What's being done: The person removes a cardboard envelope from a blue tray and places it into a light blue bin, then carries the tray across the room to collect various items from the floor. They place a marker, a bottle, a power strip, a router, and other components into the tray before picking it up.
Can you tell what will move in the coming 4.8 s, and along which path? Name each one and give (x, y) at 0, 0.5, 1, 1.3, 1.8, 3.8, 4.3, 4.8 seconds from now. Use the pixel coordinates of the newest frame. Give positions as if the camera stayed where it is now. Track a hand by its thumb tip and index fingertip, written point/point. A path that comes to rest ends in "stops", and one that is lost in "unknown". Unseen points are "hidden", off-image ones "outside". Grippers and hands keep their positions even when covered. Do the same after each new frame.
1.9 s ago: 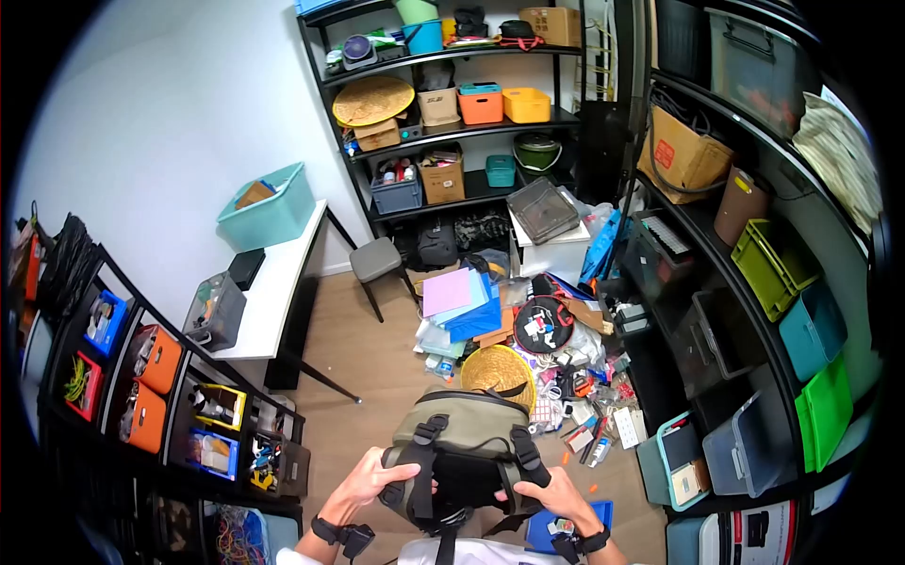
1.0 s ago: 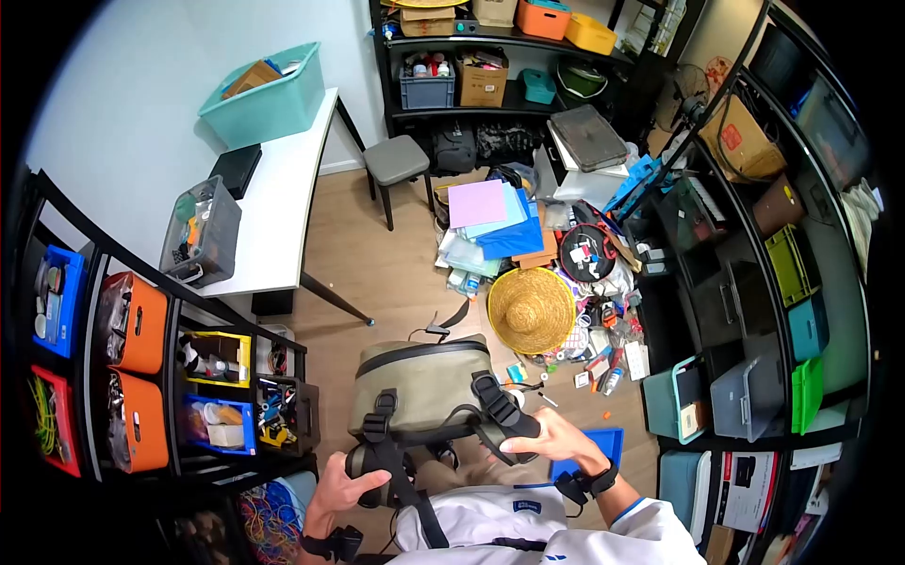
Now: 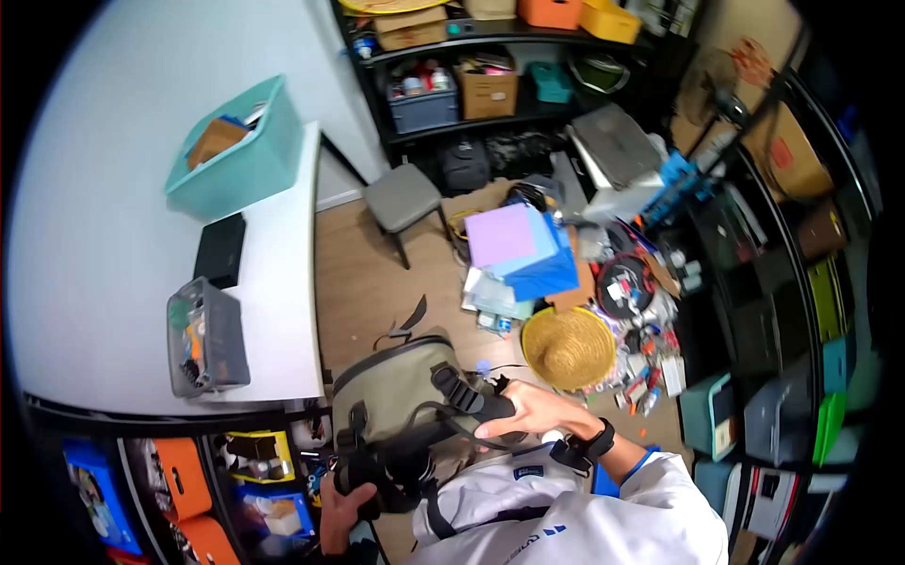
olive green backpack: (403, 410) (255, 270) (193, 224) (198, 226) (215, 229) hidden (249, 194) (217, 221)
gray padded stool: (403, 198) (403, 198) (403, 198) (403, 198) (403, 198) hidden (345, 207) (345, 207)
left hand: (369, 483)/(361, 463) (238, 349)/(241, 340) (188, 279)/(191, 280) (206, 270)/(211, 273) (220, 292)/(212, 299) unknown
right hand: (480, 432)/(497, 435) (296, 248)/(338, 231) (216, 192)/(227, 194) (214, 188)/(225, 195) (230, 183)/(242, 192) unknown

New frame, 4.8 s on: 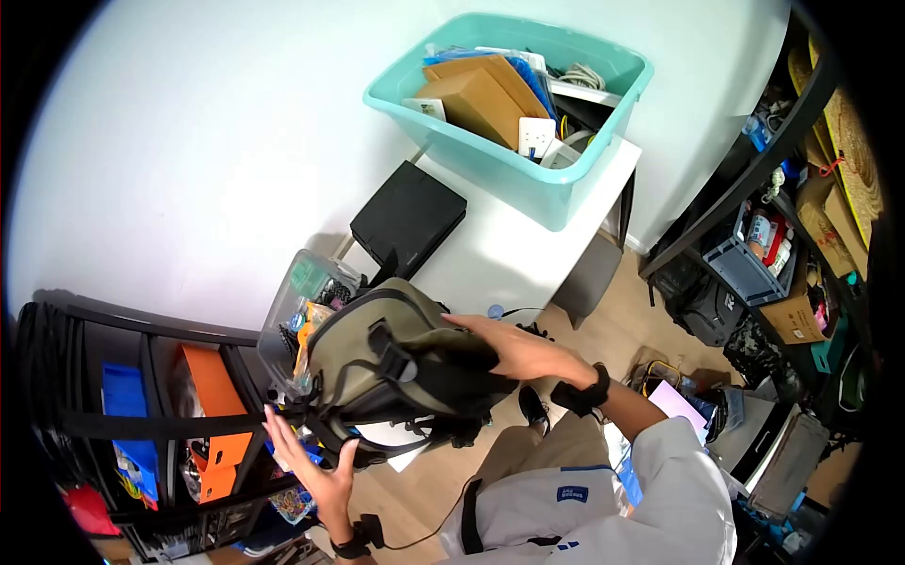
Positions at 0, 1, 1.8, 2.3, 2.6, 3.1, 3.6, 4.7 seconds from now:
olive green backpack: (396, 362) (476, 366) (728, 366) (695, 333) (682, 320) (666, 324) (661, 321) (645, 332)
left hand: (357, 435)/(281, 410) (431, 399)/(420, 382) (667, 338)/(670, 329) (633, 308)/(635, 300) (639, 309)/(640, 299) (632, 319)/(632, 315) (602, 324)/(604, 321) (615, 335)/(617, 334)
right hand: (475, 369)/(452, 310) (595, 377)/(582, 355) (759, 426)/(760, 418) (730, 380)/(729, 379) (714, 352)/(712, 347) (694, 344)/(694, 337) (683, 330)/(693, 314) (671, 350)/(673, 339)

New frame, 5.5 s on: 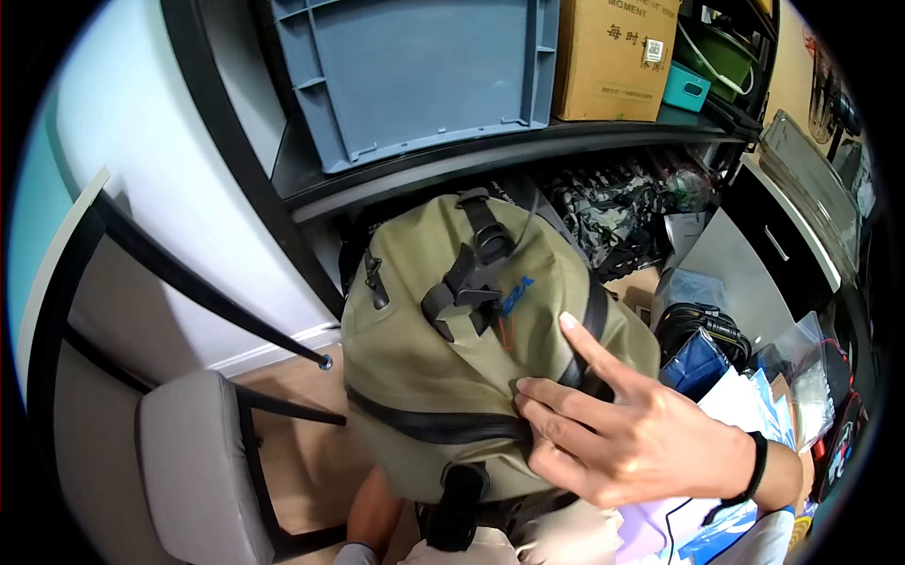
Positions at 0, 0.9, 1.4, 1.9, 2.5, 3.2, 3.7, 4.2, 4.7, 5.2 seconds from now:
olive green backpack: (474, 346) (471, 318) (460, 308) (477, 298) (459, 266) (456, 269) (437, 261) (425, 262) (430, 252) (426, 249)
left hand: (429, 338)/(442, 330) (400, 323)/(415, 315) (394, 319)/(408, 311) (398, 317)/(412, 306) (387, 266)/(402, 264) (396, 238)/(389, 231) (397, 303)/(389, 292) (383, 289)/(386, 284) (435, 307)/(381, 278) (429, 298)/(408, 263)
right hand: (566, 440)/(581, 437) (564, 299)/(564, 310) (536, 321)/(533, 284) (568, 310)/(566, 273) (514, 247)/(514, 230) (538, 267)/(522, 264) (489, 232)/(492, 214) (475, 240)/(482, 225) (480, 254)/(484, 228) (458, 297)/(470, 244)

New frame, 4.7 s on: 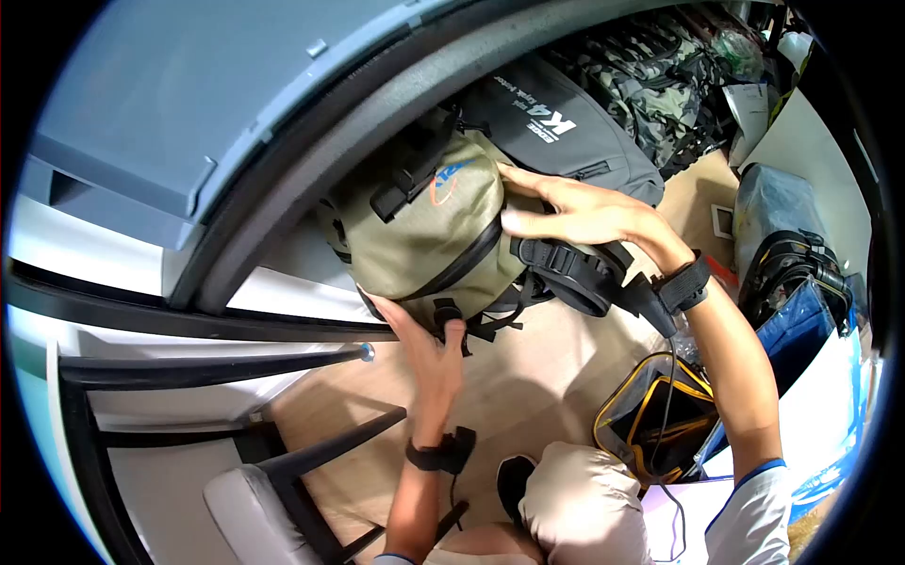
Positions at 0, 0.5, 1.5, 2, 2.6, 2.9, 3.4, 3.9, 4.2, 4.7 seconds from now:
olive green backpack: (427, 233) (424, 218) (451, 251) stops
left hand: (461, 307)/(374, 286) (453, 278)/(406, 245) outside unknown
right hand: (506, 224)/(501, 163) (490, 279)/(487, 191) unknown

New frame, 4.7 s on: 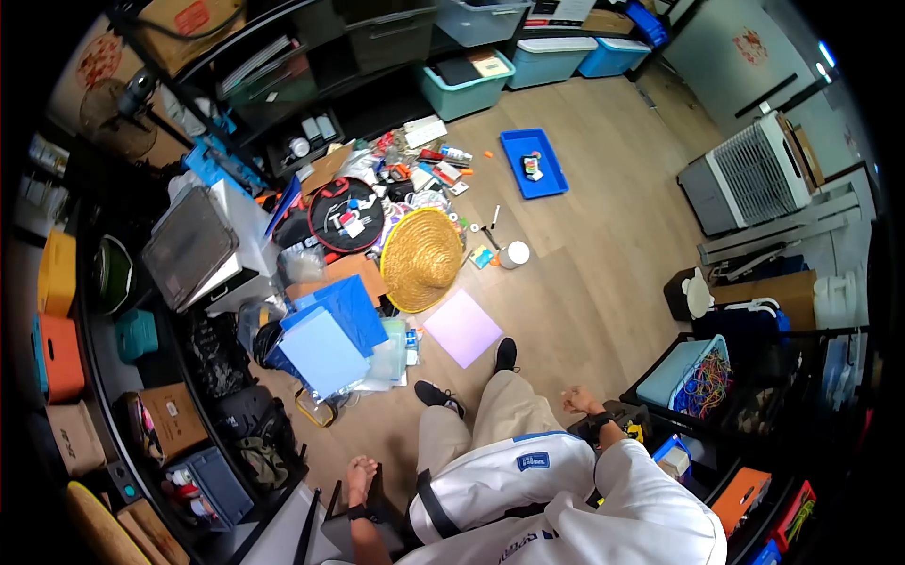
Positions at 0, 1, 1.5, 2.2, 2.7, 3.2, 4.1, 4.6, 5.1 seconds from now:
left hand: (363, 453)/(367, 451) (461, 488)/(439, 483) outside (578, 331)/(563, 315) (608, 350)/(594, 350) (623, 281)/(605, 285) (681, 229)/(665, 236) (621, 144)/(608, 144) (628, 77)/(620, 83)
right hand: (560, 390)/(561, 393) (633, 218)/(623, 208) (482, 360)/(459, 346) (712, 244)/(706, 235) (701, 337)/(694, 335) (701, 328)/(692, 332) (735, 211)/(727, 215) (690, 93)/(686, 94) (626, 16)/(620, 16)

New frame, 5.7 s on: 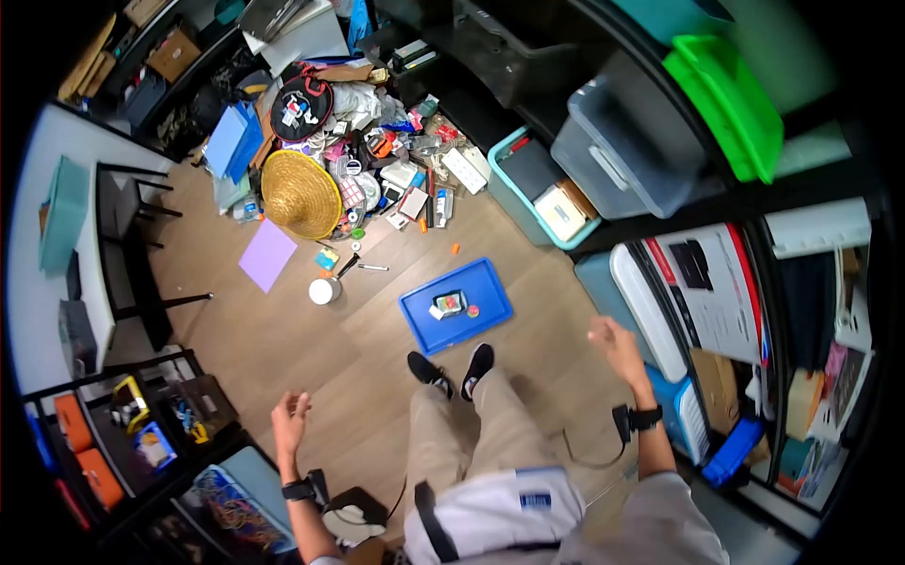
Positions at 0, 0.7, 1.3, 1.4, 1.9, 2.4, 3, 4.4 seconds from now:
blue plastic tray: (455, 305) (451, 306) (428, 298) stops
white marker with black cap: (373, 267) (373, 267) (373, 267) (373, 267) (373, 267) (373, 267) (377, 263) (397, 295)
small orange cap: (455, 249) (455, 249) (455, 249) (455, 249) hidden hidden (440, 234) (438, 283)
left hand: (305, 390)/(304, 390) (412, 325)/(408, 329) (387, 314)/(383, 313) (386, 314)/(383, 314) (380, 310)/(378, 310) (366, 293)/(361, 293) (369, 268)/(369, 262) (373, 281)/(364, 274)
right hand: (589, 333)/(593, 320) (502, 304)/(508, 299) (479, 298)/(483, 293) (479, 297)/(483, 292) (469, 277)/(477, 276) (447, 241)/(457, 237) (441, 235)/(444, 231) (446, 242)/(452, 233)

